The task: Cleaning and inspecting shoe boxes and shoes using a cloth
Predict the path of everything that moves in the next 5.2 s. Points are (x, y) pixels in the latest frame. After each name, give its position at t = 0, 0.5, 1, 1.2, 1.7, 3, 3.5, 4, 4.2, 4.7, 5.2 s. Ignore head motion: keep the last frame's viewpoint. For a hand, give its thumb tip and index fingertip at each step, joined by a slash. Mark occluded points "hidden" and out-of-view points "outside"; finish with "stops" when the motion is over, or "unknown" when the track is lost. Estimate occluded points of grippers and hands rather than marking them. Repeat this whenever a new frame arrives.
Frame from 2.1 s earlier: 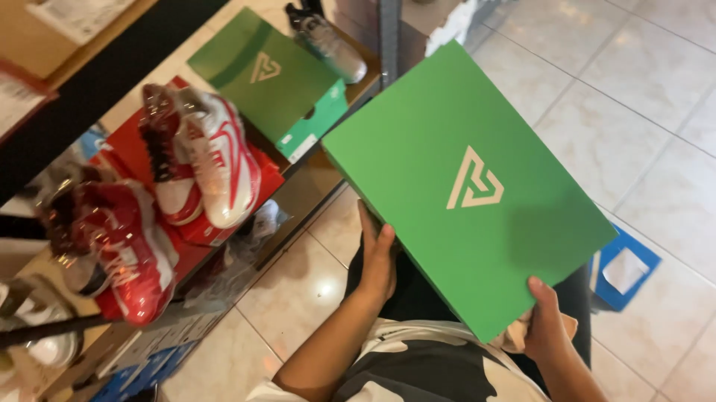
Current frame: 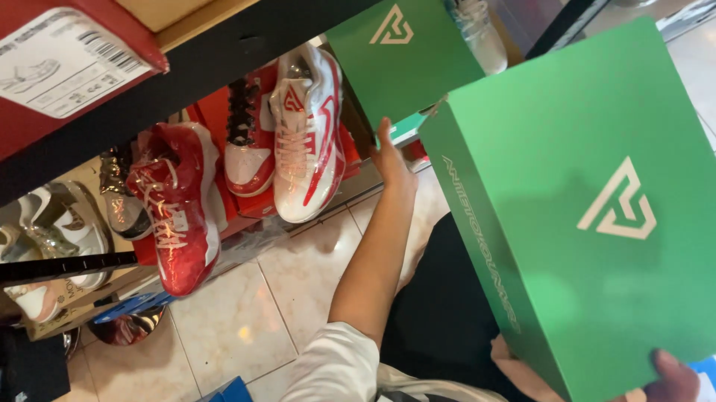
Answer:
green shoe box with white logo: (587, 218) (624, 239) (663, 261) outside (615, 194) (469, 174) (469, 174) (469, 174) (432, 140) (421, 133) (418, 127)
green shoe box with white logo: (401, 50) (413, 67) (447, 196) (416, 240) (336, 326) (401, 157) (451, 48) (416, 41) stops
beige cloth: (520, 369) (527, 376) (534, 382) (600, 400) (532, 298) (499, 222) (495, 205) (476, 156) (454, 157) (460, 155) (457, 140)
left hand: (385, 118)/(377, 140) (381, 140)/(367, 157) (366, 270)/(358, 250) (317, 304)/(336, 280) (203, 356)/(236, 326) (307, 288)/(330, 261) (419, 139)/(382, 143) (405, 167)/(367, 146) (412, 176)/(373, 148) (412, 176)/(361, 150) (388, 150)/(359, 127)

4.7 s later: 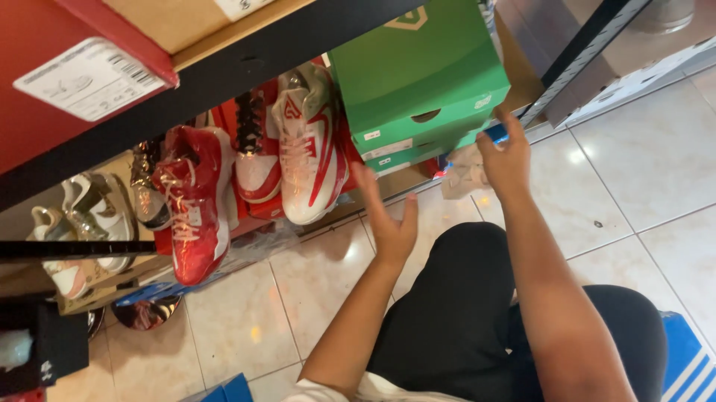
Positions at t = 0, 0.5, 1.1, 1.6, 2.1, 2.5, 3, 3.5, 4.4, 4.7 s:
beige cloth: (464, 173) (463, 157) (460, 162) (504, 172) hidden hidden hidden (467, 163) (498, 161) (479, 193)
gray sneaker: (476, 30) (476, 30) (476, 30) (476, 30) (476, 30) (478, 29) (488, 111) stops
left hand: (413, 192)/(363, 165) (391, 165)/(363, 141) (391, 171)/(365, 142) (511, 160)/(498, 124) (504, 59)/(454, 53) (505, 76)/(465, 77) (512, 116)/(493, 93) (395, 178)/(362, 149) (376, 199)/(367, 177) (318, 204)/(281, 188)
right hand: (476, 133)/(502, 103) (473, 112)/(478, 96) (477, 116)/(485, 104) (509, 115)/(509, 106) (499, 80)/(501, 66) (488, 86)/(486, 76) (498, 90)/(502, 73) (460, 128)/(470, 107) (519, 116)/(515, 106) (530, 153)/(524, 145)

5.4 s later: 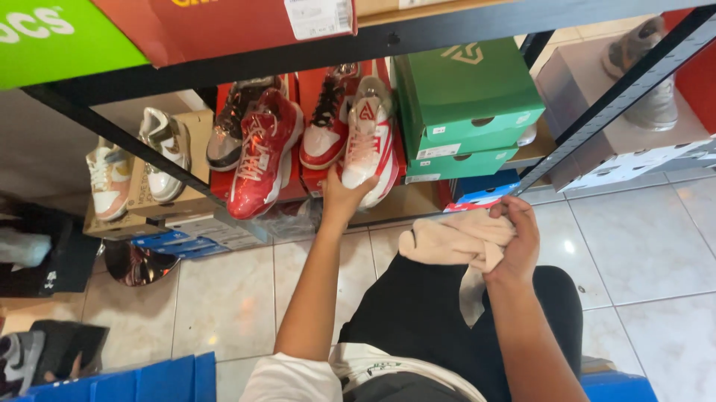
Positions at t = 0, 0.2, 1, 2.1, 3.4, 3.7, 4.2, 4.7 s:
beige cloth: (461, 240) (458, 241) (509, 264) (458, 280) (492, 312) (544, 260) (468, 296) (552, 271)
white sneaker with red swoosh: (368, 140) (358, 147) (377, 189) (466, 211) (482, 234) (477, 257) (442, 203) (509, 171)
left hand: (377, 178)/(336, 161) (360, 177)/(338, 180) (350, 251)/(350, 217) (456, 270)/(439, 213) (426, 287)/(427, 219) (430, 296)/(450, 244) (441, 258)/(406, 200) (535, 290)/(514, 170)
right hand: (516, 208)/(511, 200) (521, 215)/(519, 203) (603, 261)/(603, 229) (432, 297)/(457, 265) (472, 301)/(499, 254) (545, 241)/(592, 211) (465, 295)/(486, 249) (566, 234)/(525, 202)

